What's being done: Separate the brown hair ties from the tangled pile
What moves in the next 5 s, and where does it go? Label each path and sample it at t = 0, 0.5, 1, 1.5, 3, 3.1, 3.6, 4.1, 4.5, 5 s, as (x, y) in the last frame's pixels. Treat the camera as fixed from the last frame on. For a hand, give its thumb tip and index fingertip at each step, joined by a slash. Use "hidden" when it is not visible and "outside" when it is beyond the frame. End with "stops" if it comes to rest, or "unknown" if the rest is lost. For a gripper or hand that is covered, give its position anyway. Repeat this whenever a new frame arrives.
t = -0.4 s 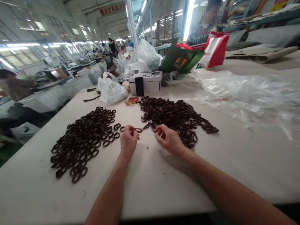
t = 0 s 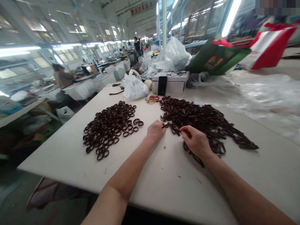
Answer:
brown hair tie: (165, 126) (172, 137) (173, 139) (171, 140) (150, 125) (142, 123) stops
brown hair tie: hidden hidden hidden hidden hidden hidden (192, 132) (184, 132) (174, 141) (174, 140)
left hand: (164, 127)/(163, 127) (172, 137)/(171, 139) (174, 142)/(171, 142) (167, 142)/(167, 141) (147, 126)/(145, 125) (137, 121)/(133, 120) (158, 131)/(157, 126) (172, 140)/(174, 137) (175, 142)/(172, 143) (176, 143)/(171, 144)
right hand: (182, 133)/(180, 131) (174, 136)/(170, 135) (173, 137)/(172, 138) (176, 141)/(174, 143) (186, 134)/(185, 133) (190, 134)/(189, 132) (198, 133)/(192, 132) (181, 134)/(181, 134) (174, 137)/(172, 139) (178, 137)/(174, 131)

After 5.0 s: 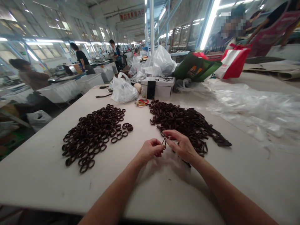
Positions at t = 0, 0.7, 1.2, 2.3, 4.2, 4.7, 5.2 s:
brown hair tie: (164, 143) (163, 145) (163, 147) (129, 127) (129, 127) (129, 127) hidden
brown hair tie: hidden hidden hidden (163, 130) (167, 143) (164, 141) (135, 127)
left hand: (166, 146)/(162, 147) (164, 147)/(160, 148) (163, 145)/(161, 146) (150, 135)/(149, 127) (164, 145)/(161, 143) (160, 144)/(162, 141) (130, 124)/(125, 121)
right hand: (168, 139)/(164, 133) (167, 146)/(165, 144) (168, 147)/(167, 147) (165, 139)/(162, 136) unknown

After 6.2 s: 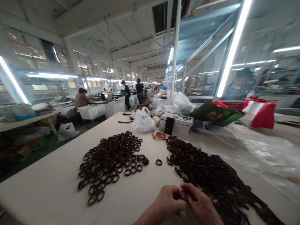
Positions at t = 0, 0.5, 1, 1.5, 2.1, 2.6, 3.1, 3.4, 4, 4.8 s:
brown hair tie: (185, 195) (179, 196) (183, 193) (165, 176) hidden hidden hidden hidden hidden hidden
brown hair tie: hidden hidden hidden (179, 173) (178, 171) (175, 181) (176, 185) (181, 190) (177, 192) (180, 190)
left hand: (182, 205)/(183, 202) (177, 196)/(177, 194) (177, 193)/(178, 192) (160, 175)/(159, 173) (148, 159)/(145, 158) (173, 184)/(170, 179) (179, 188)/(174, 187) (186, 198)/(179, 196) (175, 189)/(173, 188) (174, 189)/(174, 188)
right hand: (186, 194)/(181, 190) (184, 200)/(185, 204) (188, 196)/(187, 196) (189, 193)/(186, 187) (183, 182)/(179, 179) (181, 184)/(180, 184) (181, 189)/(178, 184) (183, 192)/(178, 186) (182, 197)/(180, 196) (186, 193)/(183, 191)

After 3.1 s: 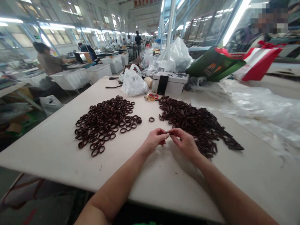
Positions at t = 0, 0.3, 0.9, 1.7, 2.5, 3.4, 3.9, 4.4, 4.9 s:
brown hair tie: (168, 133) (172, 136) (168, 137) (171, 136) (141, 119) hidden hidden hidden hidden
brown hair tie: hidden hidden hidden hidden (185, 139) (173, 137) (170, 138) (172, 139) (170, 137)
left hand: (170, 135)/(165, 135) (176, 141)/(169, 140) (166, 136)/(165, 136) (165, 136)/(165, 136) (145, 119)/(141, 117) (176, 138)/(168, 139) (166, 139)/(166, 137) (169, 141)/(169, 139) (165, 136)/(165, 136)
right hand: (172, 135)/(169, 132) (173, 137)/(169, 134) (172, 140)/(170, 140) (176, 137)/(173, 137) (190, 138)/(186, 137) (174, 138)/(172, 136) (174, 139)/(171, 141) (174, 139)/(175, 141) (174, 139)/(172, 138)

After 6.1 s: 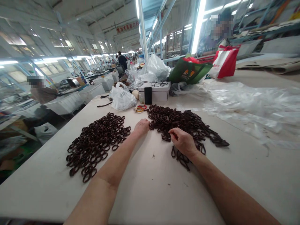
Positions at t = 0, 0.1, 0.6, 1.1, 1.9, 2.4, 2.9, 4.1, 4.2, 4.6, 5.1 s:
brown hair tie: (151, 126) (153, 126) (157, 144) (156, 147) (158, 150) (158, 149) (158, 150) (157, 149) (156, 151) hidden hidden
brown hair tie: hidden hidden hidden hidden hidden hidden hidden hidden hidden (174, 135) (165, 137)
left hand: (147, 127)/(150, 126) (149, 127)/(151, 128) (157, 147)/(157, 147) (158, 151)/(157, 150) (157, 149)/(154, 153) (155, 152)/(154, 152) (158, 151)/(156, 153) (155, 152)/(155, 150) (154, 150)/(152, 148) (112, 135)/(108, 134) (150, 143)/(150, 139)
right hand: (174, 135)/(171, 135) (174, 135)/(171, 135) (160, 150)/(156, 139) (155, 156)/(153, 144) (159, 149)/(158, 150) (162, 150)/(161, 151) (163, 151)/(162, 151) (160, 153)/(161, 154) (160, 153)/(159, 153) (177, 134)/(172, 132) (167, 136)/(165, 136)

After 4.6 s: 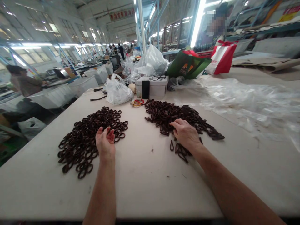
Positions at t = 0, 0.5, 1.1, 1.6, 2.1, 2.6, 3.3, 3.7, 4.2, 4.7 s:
brown hair tie: (172, 128) (164, 131) (152, 136) (157, 145) (153, 145) (157, 144) (157, 144) (158, 143) (123, 126) hidden
brown hair tie: hidden hidden hidden hidden hidden hidden hidden hidden (172, 133) (163, 138)
left hand: (108, 129)/(103, 128) (148, 136)/(148, 133) (155, 142)/(153, 142) (157, 151)/(156, 150) (150, 143)/(150, 143) (157, 144)/(155, 145) (155, 146)/(156, 142) (157, 145)/(154, 145) (130, 131)/(123, 125) (158, 143)/(157, 140)
right hand: (175, 128)/(170, 126) (166, 130)/(164, 129) (160, 142)/(154, 139) (159, 144)/(155, 146) (159, 148)/(157, 149) (161, 143)/(161, 143) (163, 143)/(161, 142) (160, 142)/(159, 141) (174, 133)/(174, 133) (165, 136)/(159, 133)

